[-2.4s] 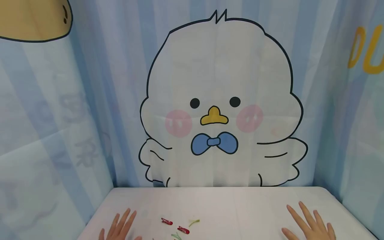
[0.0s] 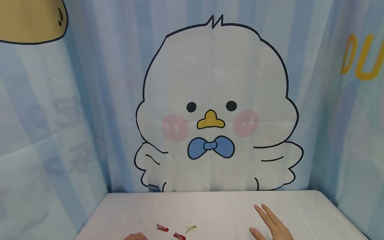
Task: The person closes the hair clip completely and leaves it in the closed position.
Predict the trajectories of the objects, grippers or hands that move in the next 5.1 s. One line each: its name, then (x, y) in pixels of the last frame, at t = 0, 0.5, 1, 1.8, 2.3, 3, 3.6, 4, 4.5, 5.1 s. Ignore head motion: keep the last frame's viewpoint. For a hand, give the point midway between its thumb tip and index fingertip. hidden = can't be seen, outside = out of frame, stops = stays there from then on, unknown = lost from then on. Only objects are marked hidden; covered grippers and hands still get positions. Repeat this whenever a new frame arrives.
red snap hair clip: hidden hidden (165, 237) (186, 235) (193, 234) (201, 234) (204, 234) (206, 234) stops
right hand: (252, 215) (251, 213) (245, 214) (232, 215) (226, 218) (214, 223) (209, 226) (210, 229) stops

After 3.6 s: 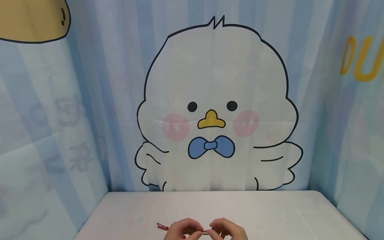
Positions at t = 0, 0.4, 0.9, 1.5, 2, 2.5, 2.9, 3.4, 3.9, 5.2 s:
red snap hair clip: (205, 232) (207, 232) (207, 231) (208, 234) (208, 234) (209, 234) (209, 232) (210, 229) (216, 224) (234, 216)
left hand: (203, 228) (205, 228) (205, 228) (205, 232) (204, 230) (203, 229) (204, 228) (200, 222) (186, 218) (170, 232)
right hand: (210, 225) (211, 228) (211, 228) (212, 230) (212, 231) (210, 235) (210, 231) (213, 228) (219, 224) (236, 215)

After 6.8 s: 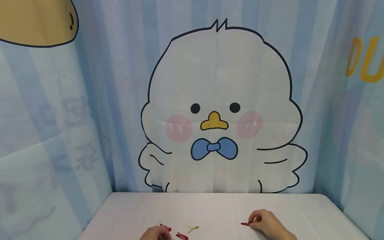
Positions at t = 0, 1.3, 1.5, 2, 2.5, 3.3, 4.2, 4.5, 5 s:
green snap hair clip: hidden (179, 225) (180, 224) (184, 222) (191, 221) (202, 221) (206, 225) stops
left hand: (172, 239) (173, 222) (174, 221) (180, 219) (187, 219) (198, 219) (203, 223) stops
right hand: (250, 222) (253, 215) (250, 213) (244, 208) (235, 209) (224, 214) (212, 221) stops

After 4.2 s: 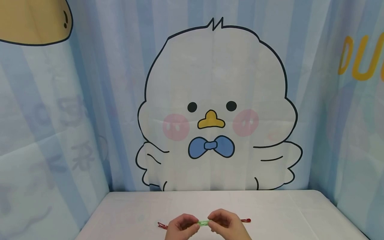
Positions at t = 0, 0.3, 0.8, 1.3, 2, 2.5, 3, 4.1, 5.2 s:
green snap hair clip: (204, 223) (204, 223) (206, 222) (206, 223) (206, 226) (207, 225) (207, 227) (210, 222) (229, 218)
left hand: (200, 221) (201, 221) (202, 219) (203, 220) (202, 223) (203, 223) (202, 222) (190, 218) (174, 225)
right hand: (209, 218) (209, 219) (210, 219) (210, 219) (209, 223) (209, 222) (209, 225) (214, 221) (231, 216)

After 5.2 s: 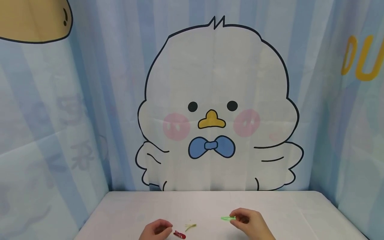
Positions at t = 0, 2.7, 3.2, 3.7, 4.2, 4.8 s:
green snap hair clip: (229, 219) (250, 228) stops
red snap hair clip: hidden hidden hidden hidden (180, 227) (187, 219)
right hand: (231, 217) (252, 224) (252, 224) (253, 220) (251, 214) (239, 209)

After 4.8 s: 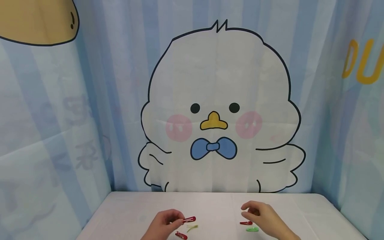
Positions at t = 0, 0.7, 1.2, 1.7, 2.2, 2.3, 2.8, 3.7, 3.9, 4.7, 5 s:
red snap hair clip: (189, 219) (200, 223) (201, 229) (203, 232) (204, 231) (204, 231) (207, 230) (206, 231) (205, 231) (215, 222) (223, 218)
left hand: (186, 217) (196, 220) (198, 225) (200, 228) (202, 227) (202, 226) (205, 227) (201, 227) (201, 226) (186, 218) (180, 221)
right hand: (241, 211) (222, 216) (213, 224) (207, 230) (208, 228) (209, 228) (209, 226) (206, 231) (206, 230) (217, 222) (226, 218)

